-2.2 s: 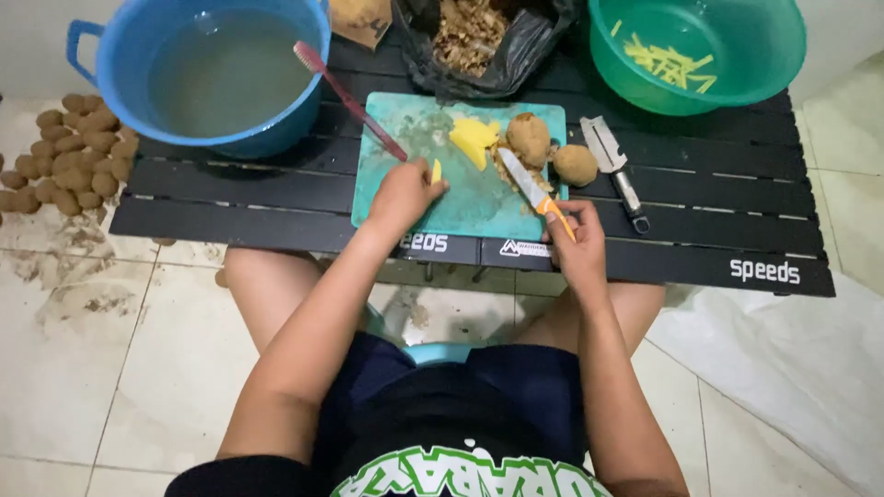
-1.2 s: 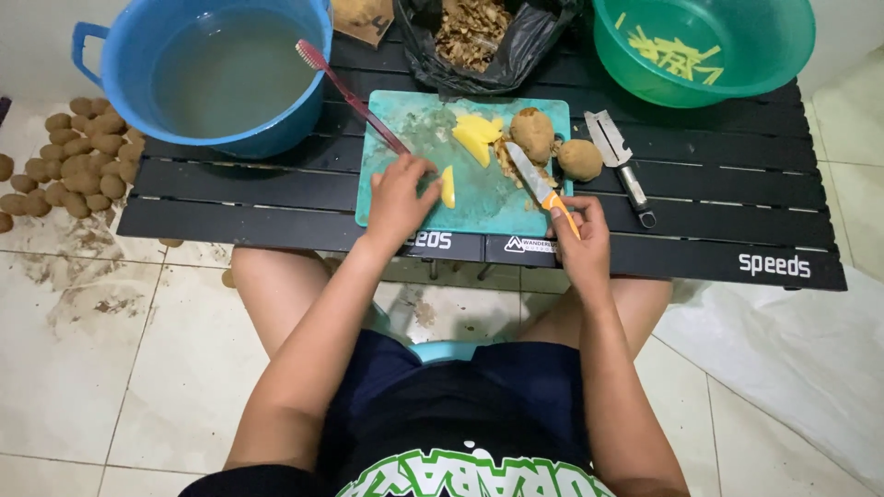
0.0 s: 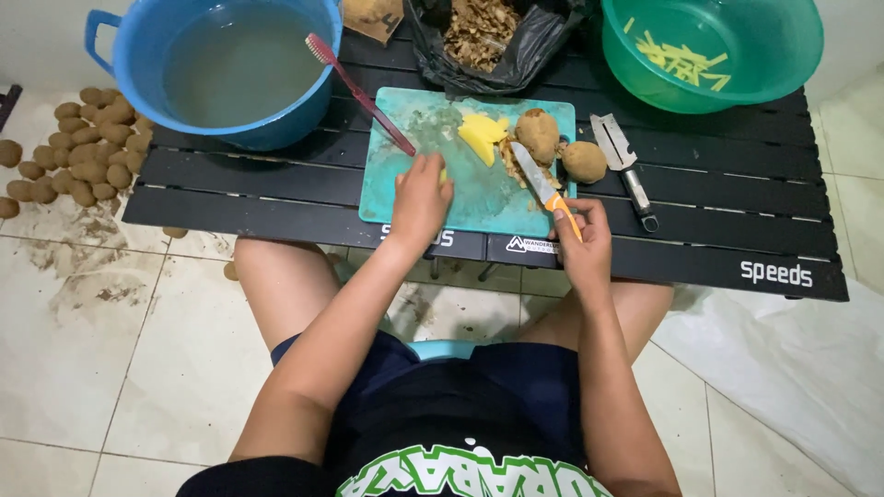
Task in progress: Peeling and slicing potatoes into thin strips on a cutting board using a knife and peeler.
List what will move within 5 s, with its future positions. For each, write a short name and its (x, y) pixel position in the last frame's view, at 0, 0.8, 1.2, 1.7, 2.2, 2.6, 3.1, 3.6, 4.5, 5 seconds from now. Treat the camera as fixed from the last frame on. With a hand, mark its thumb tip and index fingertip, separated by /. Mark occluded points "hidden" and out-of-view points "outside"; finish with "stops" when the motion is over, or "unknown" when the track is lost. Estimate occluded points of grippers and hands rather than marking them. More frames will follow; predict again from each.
orange-handled knife: (544, 188) (459, 198) (450, 201) (449, 197) (449, 195) (464, 222) (491, 231) (479, 229) (494, 227) (475, 200)
peeled potato slice: (443, 175) (439, 182) (440, 184) (440, 184) (440, 183) (442, 183) (437, 183) (429, 161) stops
left hand: (450, 185)/(443, 171) (435, 181)/(433, 186) (441, 185)/(439, 188) (440, 184)/(440, 186) (441, 185)/(440, 188) (440, 186)/(438, 188) (441, 208)/(441, 186) (463, 202)/(466, 190) (456, 198)/(451, 191) (453, 195)/(447, 192)
right hand: (558, 213)/(563, 203) (471, 232)/(469, 206) (462, 234)/(459, 211) (460, 243)/(456, 218) (463, 238)/(459, 209) (472, 260)/(471, 245) (499, 270)/(501, 247) (482, 270)/(479, 247) (508, 249)/(503, 230) (490, 224)/(485, 208)

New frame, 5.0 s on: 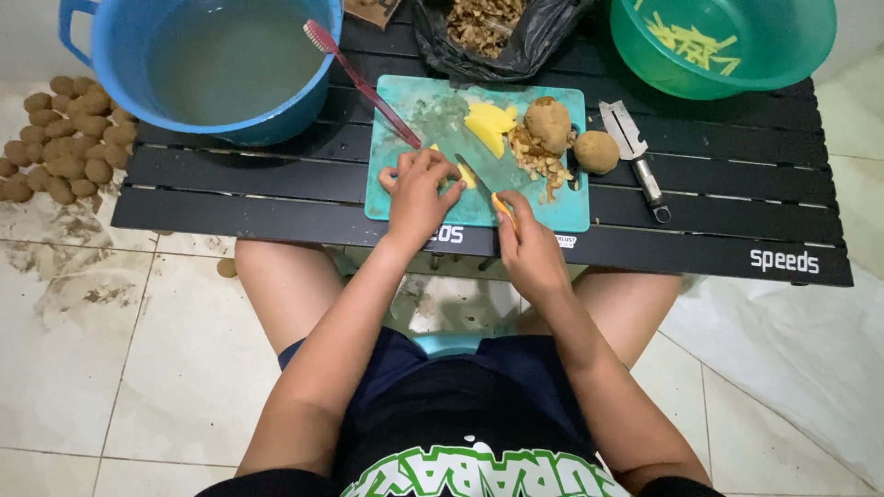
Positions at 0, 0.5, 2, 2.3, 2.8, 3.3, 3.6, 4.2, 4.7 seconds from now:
orange-handled knife: (486, 191) (478, 187) (495, 221) (529, 214) (504, 220) (519, 221) (542, 173) (479, 124) (476, 124)
small potato sliver: (466, 175) (465, 177) (465, 176) (469, 176) (461, 177) (472, 177) (530, 64) hidden hidden
left hand: (459, 185)/(454, 182) (460, 186)/(452, 183) (458, 183)/(450, 185) (454, 183)/(449, 185) (446, 176)/(444, 170) (483, 151)/(493, 161) (547, 35)/(554, 47) (652, 31)/(654, 35) (671, 42)/(651, 41)
right hand: (503, 216)/(496, 198) (494, 219)/(490, 203) (511, 254)/(506, 233) (558, 230)/(545, 217) (528, 226)/(518, 216) (548, 236)/(534, 218) (567, 192)/(559, 174) (540, 194)/(535, 191) (548, 202)/(545, 204)

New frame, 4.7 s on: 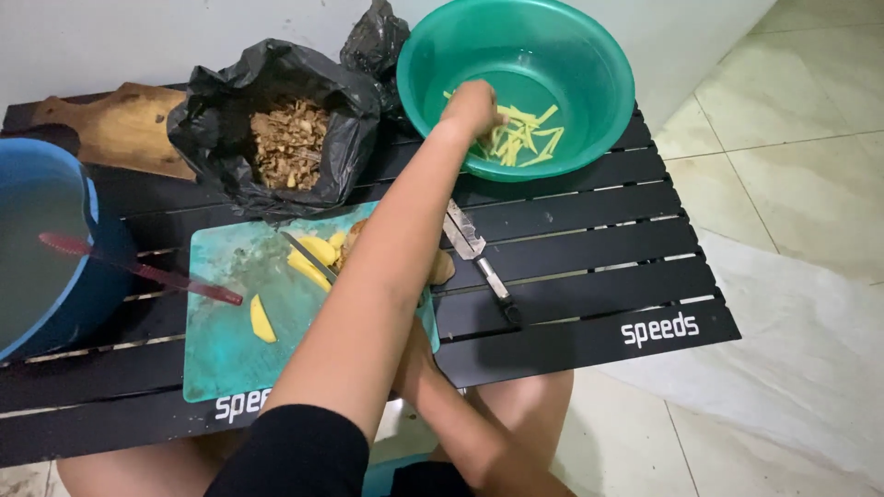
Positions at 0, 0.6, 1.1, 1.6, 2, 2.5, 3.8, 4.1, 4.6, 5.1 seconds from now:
orange-handled knife: (312, 260) (309, 247) (380, 299) (366, 271) (335, 321) (346, 344) (277, 350) (314, 388) (281, 348) (281, 367)
peeled potato slice: (261, 319) (261, 319) (270, 323) (280, 326) (286, 319) (300, 309) (298, 319) stops
left hand: (508, 121)/(488, 124) (476, 103)/(482, 112) (460, 109)/(454, 122) (281, 318)/(277, 303) (316, 345)/(313, 328) (306, 333)/(303, 308) (308, 327)/(295, 313) (310, 326)/(297, 314) (307, 325)/(300, 322) (306, 326)/(297, 323)
right hand: (413, 319)/(413, 320) (380, 321)/(384, 327) (378, 308)/(376, 280) (382, 285)/(384, 265) (354, 338)/(352, 321) (361, 365)/(362, 346) (304, 389)/(304, 360) (335, 434)/(342, 392) (306, 373)/(304, 345) (305, 401)/(306, 368)

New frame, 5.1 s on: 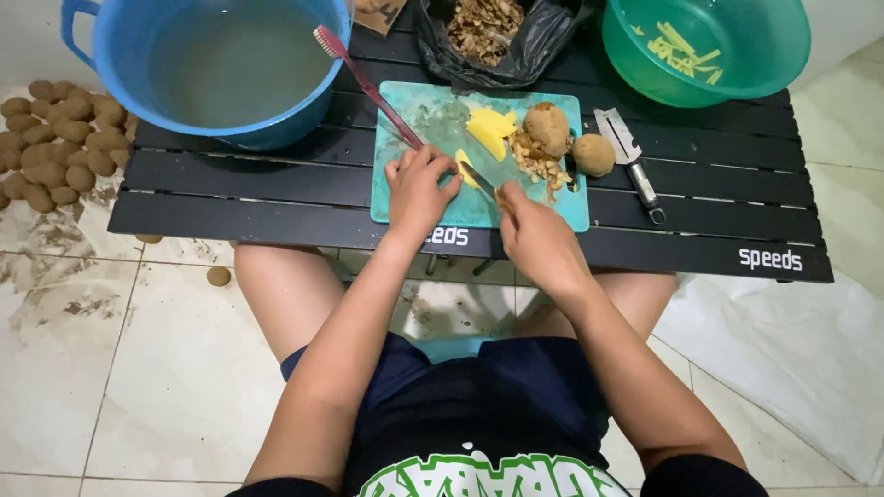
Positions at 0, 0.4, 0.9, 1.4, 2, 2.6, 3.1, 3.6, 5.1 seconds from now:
orange-handled knife: (485, 186) (512, 217) (521, 202) (516, 194) (518, 191) (541, 183) (582, 188) (582, 189) (570, 179)
peeled potato slice: (466, 168) (469, 168) (471, 169) (478, 161) (475, 147) (650, 3) (628, 35) (652, 43) hidden
left hand: (460, 182)/(454, 177) (460, 179)/(456, 177) (450, 181)/(460, 176) (450, 167)/(452, 162) (477, 140)/(483, 140) outside/(660, 4) (611, 41)/(607, 51) (673, 37)/(654, 49) (689, 38)/(686, 17)
right hand: (507, 214)/(498, 195) (530, 246)/(528, 227) (540, 208)/(534, 196) (531, 198)/(528, 189) (538, 203)/(533, 190) (535, 185)/(539, 165) (572, 177)/(567, 163) (569, 178)/(570, 175) (566, 178)/(559, 157)

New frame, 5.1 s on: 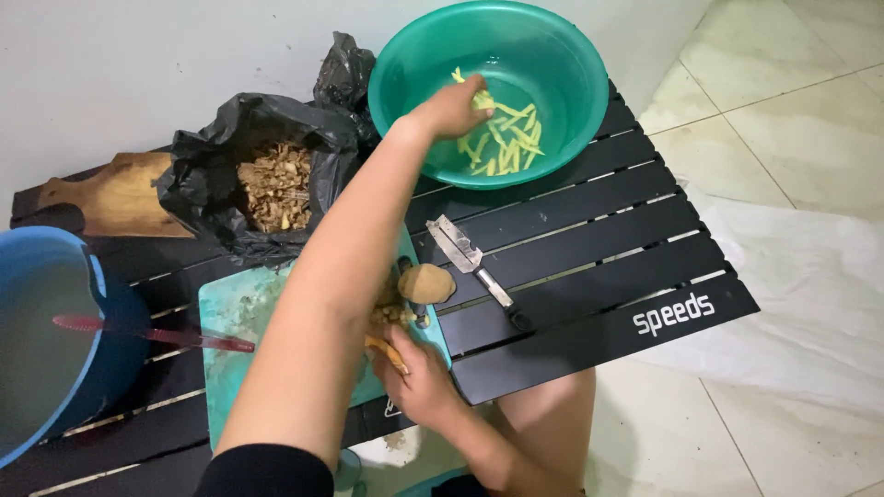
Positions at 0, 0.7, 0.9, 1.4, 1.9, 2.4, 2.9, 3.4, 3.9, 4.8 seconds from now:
orange-handled knife: (383, 349) (376, 350) (372, 347) (371, 312) (358, 322) (317, 366) (289, 360) (280, 397) (322, 429) (262, 380)
half-moon potato slice: hidden hidden hidden (318, 308) (315, 335) (304, 359) stops
left hand: (492, 111)/(484, 89) (465, 133)/(466, 113) (418, 91)/(404, 90) (313, 255)/(305, 251) (314, 334)/(302, 310) (323, 384)/(306, 362) (321, 375)/(302, 352) (318, 368)/(301, 349) (319, 367)/(302, 348) (306, 362)/(298, 353)
right hand: (374, 353)/(363, 329) (375, 357)/(371, 343) (370, 357)/(364, 334) (389, 336)/(388, 315) (376, 344)/(373, 323) (335, 386)/(327, 355) (306, 377)/(305, 357) (302, 426)/(300, 392) (356, 475)/(353, 429) (290, 404)/(287, 378)

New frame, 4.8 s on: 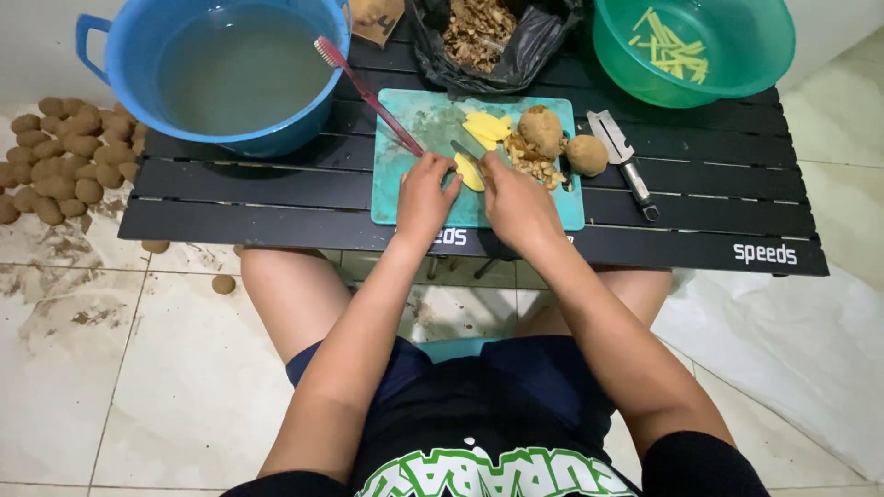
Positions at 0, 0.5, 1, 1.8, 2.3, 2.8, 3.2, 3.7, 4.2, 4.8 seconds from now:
orange-handled knife: (468, 157) (469, 159) (501, 205) (470, 162) (497, 209) (475, 173) (474, 183) (515, 222) (516, 199) (511, 201)
left hand: (462, 179)/(456, 171) (460, 178)/(455, 171) (460, 179)/(454, 171) (461, 180)/(455, 172) (460, 177)/(456, 172) (458, 178)/(455, 173) (458, 180)/(454, 174) (457, 176)/(455, 174) (452, 179)/(458, 175) (488, 168)/(482, 169)
right hand: (490, 181)/(481, 167) (492, 182)/(483, 169) (524, 231)/(514, 213) (492, 184)/(485, 172) (520, 242)/(510, 218) (491, 199)/(483, 181) (496, 215)/(488, 197) (536, 250)/(527, 226) (533, 203)/(528, 190) (532, 212)/(522, 192)

